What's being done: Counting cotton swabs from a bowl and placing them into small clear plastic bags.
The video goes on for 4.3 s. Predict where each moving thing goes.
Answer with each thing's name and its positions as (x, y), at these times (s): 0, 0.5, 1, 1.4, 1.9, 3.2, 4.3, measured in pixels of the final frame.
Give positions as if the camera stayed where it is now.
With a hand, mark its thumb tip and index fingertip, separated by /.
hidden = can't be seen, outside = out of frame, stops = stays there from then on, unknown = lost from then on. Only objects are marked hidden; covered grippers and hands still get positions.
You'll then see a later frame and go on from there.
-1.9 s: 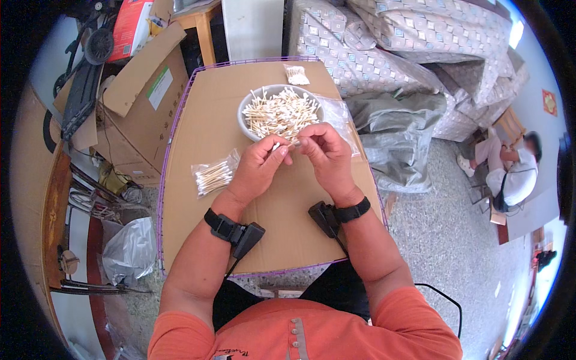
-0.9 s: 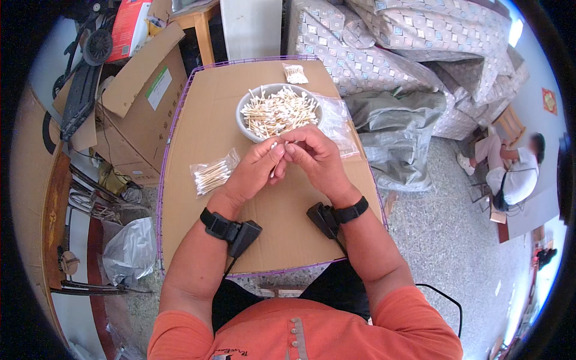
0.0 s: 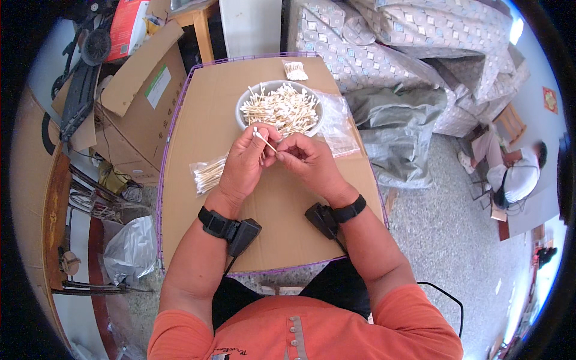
bunch of cotton swabs: (256, 137) (260, 136) (243, 158) (238, 196) (242, 194) (228, 194) (225, 161)
left hand: (262, 129)/(278, 131) (264, 128)/(280, 140) (252, 157)/(271, 155) (249, 198)/(259, 191) (251, 195)/(260, 190) (241, 192)/(248, 187) (236, 152)/(245, 151)
right hand: (281, 154)/(283, 153) (285, 151)/(287, 150) (310, 111)/(306, 100) (287, 107)/(277, 100) (273, 117)/(267, 121) (290, 124)/(289, 127) (260, 165)/(260, 164)

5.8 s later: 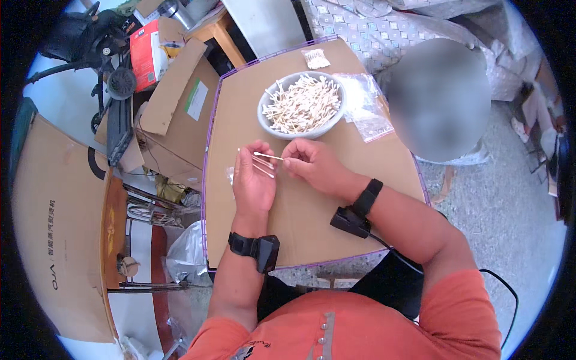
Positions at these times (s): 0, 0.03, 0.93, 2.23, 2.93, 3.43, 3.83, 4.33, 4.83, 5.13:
wooden cotton swab: hidden hidden hidden hidden hidden hidden (313, 115) (289, 136) (298, 148) (292, 153)
left hand: (239, 150)/(259, 144) (238, 151)/(257, 144) (245, 154)/(264, 155) (263, 156)/(276, 153) (257, 151)/(271, 154) (267, 149)/(281, 145) (271, 149)/(283, 145) (262, 149)/(273, 140) (283, 154)/(287, 150) (276, 154)/(282, 151)
right hand: (288, 164)/(288, 162) (287, 166)/(287, 164) (282, 172)/(282, 173) (287, 167)/(289, 164) (306, 130)/(304, 122) (314, 119)/(316, 112) (318, 112)/(319, 109) (306, 128)/(305, 126) (310, 143)/(309, 137) (303, 156)/(301, 149)

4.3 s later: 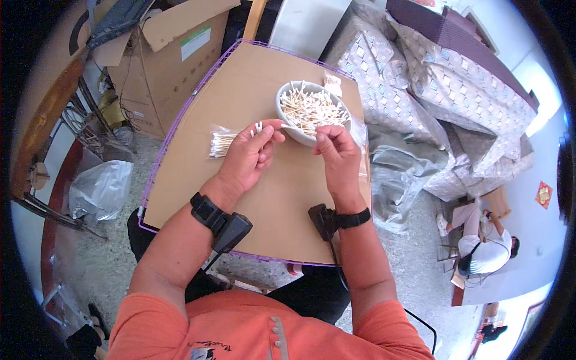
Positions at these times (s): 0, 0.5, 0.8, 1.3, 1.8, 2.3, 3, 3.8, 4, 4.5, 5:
bunch of cotton swabs: (257, 130) (265, 141) (261, 139) (269, 146) (271, 147) (277, 154) (267, 145) (265, 144) (268, 145) (269, 146) (264, 145)
wooden cotton swab: (300, 131) (299, 146) (292, 147) (300, 149) (302, 150) (305, 154) (297, 150) (295, 150) (296, 151) (298, 153) (287, 157)
left hand: (269, 126)/(281, 126) (284, 143)/(286, 142) (279, 140)/(282, 140) (288, 150)/(288, 152) (289, 149)/(289, 155) (295, 158)/(294, 164) (285, 147)/(284, 152) (284, 145)/(283, 149) (286, 146)/(285, 150) stops
right hand: (320, 135)/(318, 132) (313, 148)/(315, 143) (300, 155)/(301, 149) (311, 149)/(312, 143) (308, 148)/(307, 146) (310, 148)/(312, 145) (303, 152)/(305, 151) unknown

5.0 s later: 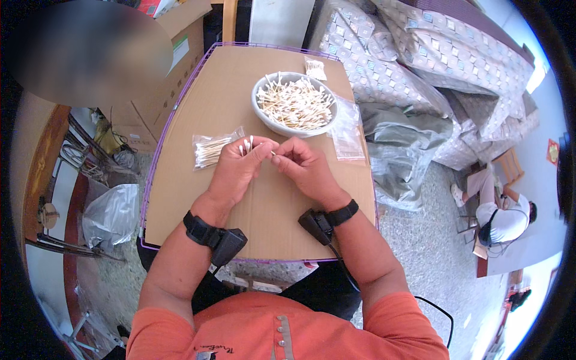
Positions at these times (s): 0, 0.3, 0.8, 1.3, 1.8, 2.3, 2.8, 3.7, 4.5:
bunch of cotton swabs: (247, 147) (248, 143) (249, 149) (253, 140) (249, 139) (242, 138) (244, 140) (247, 144) (263, 151)
wooden cotton swab: hidden hidden hidden hidden (302, 80) (283, 136) (282, 149) (284, 151) (286, 160)
left hand: (268, 144)/(273, 148) (262, 138)/(273, 149) (247, 127)/(260, 144) (266, 136)/(278, 148) (261, 134)/(275, 142) (256, 132)/(269, 138) (261, 138)/(268, 145) (268, 146)/(272, 146) (281, 155)/(285, 158)
right hand: (276, 157)/(281, 158) (275, 160)/(276, 159) (312, 92)/(312, 85) (300, 92)/(295, 86) (311, 85)/(314, 85) (301, 142)/(304, 140) (297, 153)/(298, 150) (296, 156)/(297, 154) (295, 158)/(296, 155)

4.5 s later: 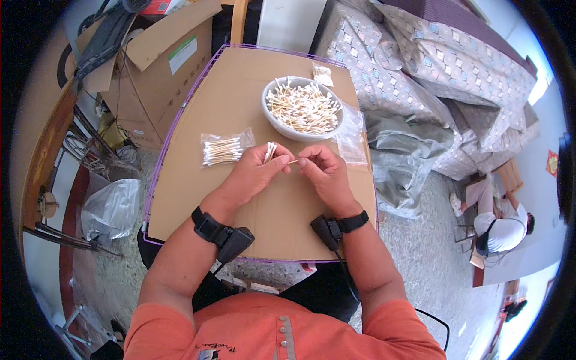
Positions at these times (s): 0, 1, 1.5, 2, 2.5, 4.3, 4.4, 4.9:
bunch of cotton swabs: (270, 152) (270, 152) (268, 153) (253, 143) (268, 156) (259, 144) stops
left hand: (287, 157)/(291, 160) (287, 157)/(291, 160) (286, 158)/(290, 162) (274, 144)/(281, 146) (286, 159)/(292, 161) (272, 142)/(285, 151) stops
right hand: (301, 161)/(302, 158) (300, 162)/(301, 158) (300, 162)/(302, 159) (308, 154)/(308, 151) (287, 171)/(289, 170) (313, 100)/(315, 99) (316, 100)/(317, 99) (323, 94)/(324, 95)

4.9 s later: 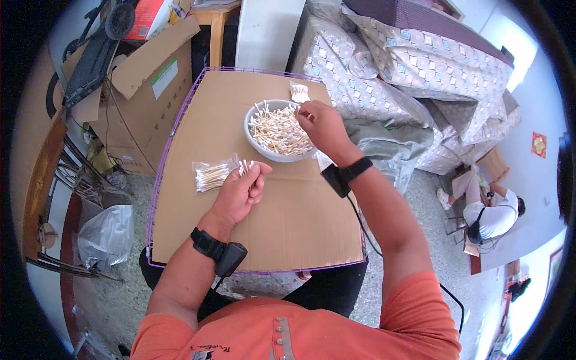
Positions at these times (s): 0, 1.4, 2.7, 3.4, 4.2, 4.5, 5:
bunch of cotton swabs: (246, 167) (221, 164) (232, 168) (241, 174) (231, 169) stops
wooden cotton swab: (296, 112) (252, 170) (259, 169) (266, 170) (255, 169) stops
left hand: (256, 165)/(267, 172) (238, 159)/(240, 162) (249, 165)/(253, 171) (259, 174)/(261, 177) (249, 166)/(251, 168) stops
right hand: (300, 117)/(302, 117) (262, 181)/(261, 178) (268, 173)/(267, 170) (271, 169)/(269, 162) (263, 175)/(262, 172) (262, 177)/(261, 174) (261, 178)/(260, 177)

